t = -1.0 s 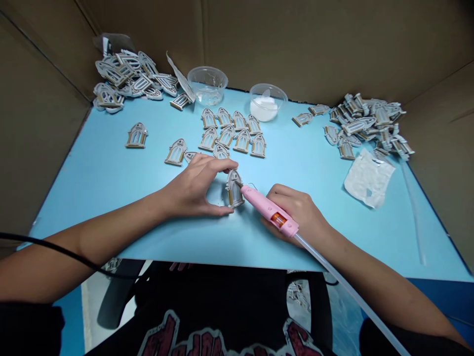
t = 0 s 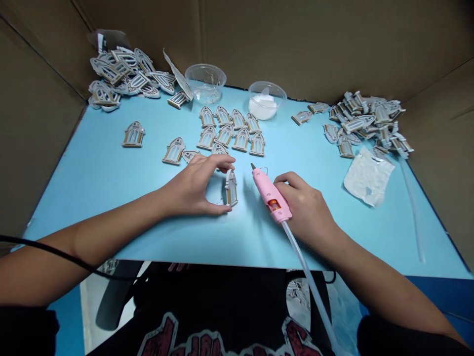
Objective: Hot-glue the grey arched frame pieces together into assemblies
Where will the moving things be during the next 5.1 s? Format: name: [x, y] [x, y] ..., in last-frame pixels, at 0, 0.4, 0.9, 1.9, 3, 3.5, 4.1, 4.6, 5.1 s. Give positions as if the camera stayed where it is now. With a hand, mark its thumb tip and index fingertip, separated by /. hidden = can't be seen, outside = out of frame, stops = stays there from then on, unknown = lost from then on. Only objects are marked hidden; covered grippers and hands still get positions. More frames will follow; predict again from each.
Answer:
pink hot glue gun: [270, 194] [277, 186] [277, 187] [268, 202] [266, 211] [269, 212] stops
grey arched frame piece: [231, 188] [229, 192] [226, 189] [221, 184] [229, 195] stops
left hand: [227, 208]/[234, 167] [220, 205]/[236, 172] [224, 210]/[233, 170] [222, 204]/[231, 161] [228, 211]/[244, 177] stops
right hand: [274, 199]/[272, 200] [274, 193]/[276, 194] [274, 193]/[276, 195] [262, 207]/[272, 212] [260, 212]/[274, 220] [263, 212]/[276, 220] [263, 211]/[277, 221] [264, 211]/[277, 219] [261, 212]/[274, 219]

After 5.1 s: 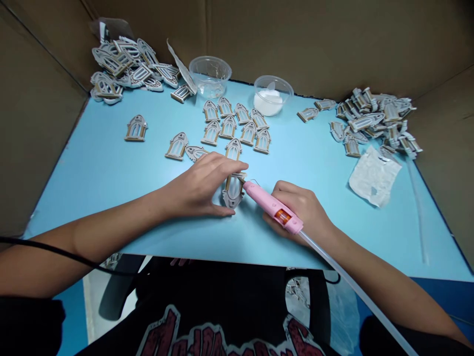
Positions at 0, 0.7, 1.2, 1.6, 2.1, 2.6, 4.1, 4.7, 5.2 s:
pink hot glue gun: [273, 207] [263, 212] [278, 185] [278, 182] [284, 181] [281, 181] [273, 209] stops
grey arched frame piece: [233, 190] [231, 194] [236, 199] [242, 195] [266, 161] [303, 163] stops
grey arched frame piece: [233, 150] [233, 150] [233, 150] [233, 150] [233, 150] [236, 183] stops
left hand: [234, 207]/[250, 171] [232, 204]/[245, 179] [225, 217]/[247, 179] [223, 206]/[223, 201] [230, 204]/[240, 188] [228, 202]/[233, 184] [233, 201]/[247, 170] stops
right hand: [264, 210]/[277, 217] [267, 213]/[265, 215] [283, 194]/[283, 194] [282, 191]/[284, 192] [282, 189]/[284, 190] [279, 189]/[283, 189] [270, 208]/[280, 221] stops

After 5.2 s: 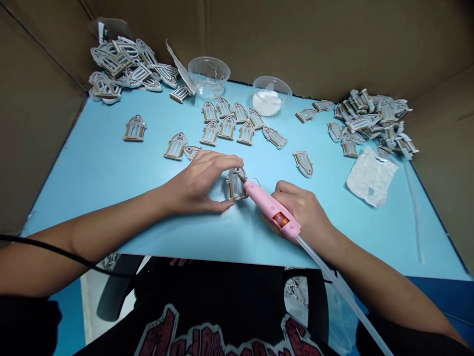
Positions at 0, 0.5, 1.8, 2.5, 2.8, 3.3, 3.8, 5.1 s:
pink hot glue gun: [272, 209] [271, 207] [283, 184] [286, 178] [286, 177] [286, 180] [273, 205] [277, 206]
grey arched frame piece: [237, 184] [237, 179] [234, 186] [237, 203] [234, 199] [228, 191] [236, 187] [237, 184]
left hand: [233, 199]/[246, 167] [234, 197]/[243, 161] [230, 204]/[242, 163] [229, 208]/[246, 183] [227, 212]/[244, 183] [223, 207]/[238, 164] [230, 206]/[245, 163] [232, 203]/[244, 161]
right hand: [269, 205]/[279, 218] [268, 207]/[269, 212] [280, 189]/[282, 191] [282, 186]/[286, 187] [281, 186]/[285, 187] [282, 187]/[287, 190] [267, 206]/[278, 216] [272, 203]/[284, 216]

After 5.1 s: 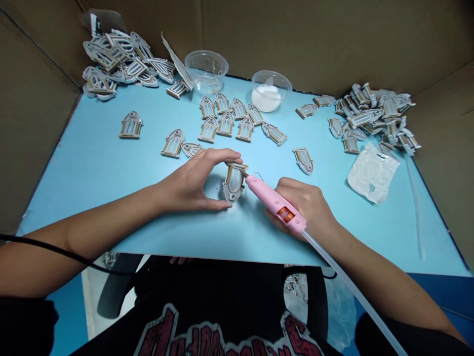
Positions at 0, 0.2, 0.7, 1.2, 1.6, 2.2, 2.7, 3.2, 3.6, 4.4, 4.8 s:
pink hot glue gun: [276, 204] [273, 205] [276, 204] [274, 201] [269, 203] [286, 178] [286, 179] [299, 159] [339, 137] [304, 147] [314, 144]
grey arched frame piece: [234, 182] [234, 183] [235, 182] [234, 179] [232, 182] [239, 201] [262, 185] [283, 171] [298, 161] [314, 136] [314, 136]
grey arched frame piece: [192, 150] [192, 150] [192, 150] [192, 150] [192, 150] [192, 150] [192, 150] hidden hidden [213, 179] [211, 170]
grey arched frame piece: [274, 133] [274, 133] [274, 133] [274, 133] [274, 133] [274, 133] [274, 133] [274, 133] [274, 133] [268, 134] [261, 144]
left hand: [230, 202]/[241, 159] [231, 203]/[242, 160] [231, 200]/[242, 162] [232, 199]/[242, 161] [231, 195]/[243, 168] [227, 218]/[248, 180] [231, 206]/[245, 177] [220, 178]/[223, 169] [220, 179]/[224, 171] [224, 181]/[233, 170] [221, 180]/[222, 156]
right hand: [271, 201]/[283, 214] [269, 201]/[281, 214] [271, 200]/[282, 213] [268, 201]/[272, 208] [270, 202]/[268, 205] [283, 184]/[281, 185] [282, 183]/[281, 185] [291, 166]/[290, 166] [312, 148]/[306, 150] [289, 156]/[282, 145] [295, 152]/[289, 147]

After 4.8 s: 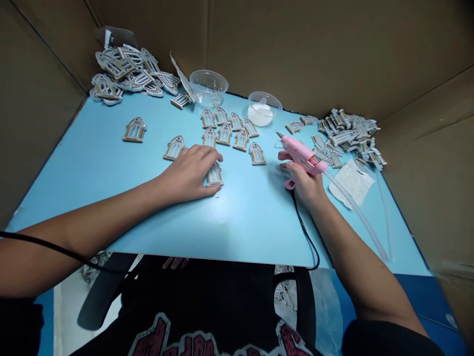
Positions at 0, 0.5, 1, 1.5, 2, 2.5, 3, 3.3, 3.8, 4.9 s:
pink hot glue gun: [302, 156] [293, 165] [295, 163] [281, 188] [286, 191] [272, 202] stops
grey arched frame piece: [213, 173] [219, 176] [220, 177] [223, 173] [225, 168] [232, 180] stops
left hand: [219, 185]/[220, 163] [217, 195]/[225, 162] [217, 196]/[227, 154] [220, 189]/[228, 143] [222, 189]/[227, 136] [229, 201]/[239, 154] [230, 203]/[242, 163] stops
right hand: [286, 162]/[281, 157] [280, 170]/[280, 173] [281, 168]/[282, 174] [271, 189]/[274, 193] [270, 194]/[274, 199] [262, 206]/[267, 211] [261, 205]/[270, 212] [262, 204]/[274, 211] stops

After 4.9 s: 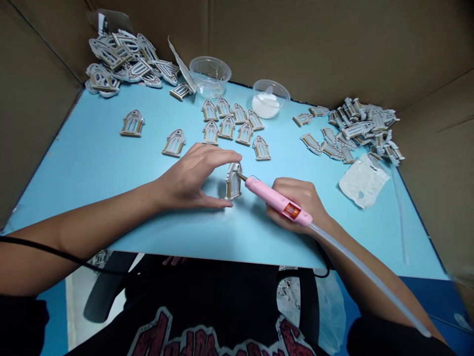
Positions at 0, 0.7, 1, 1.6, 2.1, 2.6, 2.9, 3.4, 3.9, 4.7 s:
pink hot glue gun: [278, 201] [275, 200] [273, 198] [288, 178] [276, 197] [278, 200] [279, 199] [276, 198] [271, 199] [285, 176]
grey arched frame piece: [233, 181] [232, 180] [232, 179] [228, 186] [233, 183] [236, 184] [235, 184] [233, 182] [232, 179] [223, 177]
left hand: [232, 205]/[243, 161] [233, 204]/[243, 161] [231, 201]/[241, 159] [220, 205]/[237, 156] [226, 201]/[246, 155] [230, 201]/[247, 162] [229, 202]/[245, 163] [230, 199]/[244, 160] [229, 196]/[241, 161] [216, 187]/[231, 156]
right hand: [266, 203]/[280, 211] [265, 203]/[271, 208] [267, 197]/[266, 199] [279, 185]/[281, 188] [266, 205]/[275, 210] [267, 205]/[281, 212] [268, 205]/[281, 212] [266, 204]/[275, 209] [269, 197]/[267, 202] [278, 184]/[282, 186]

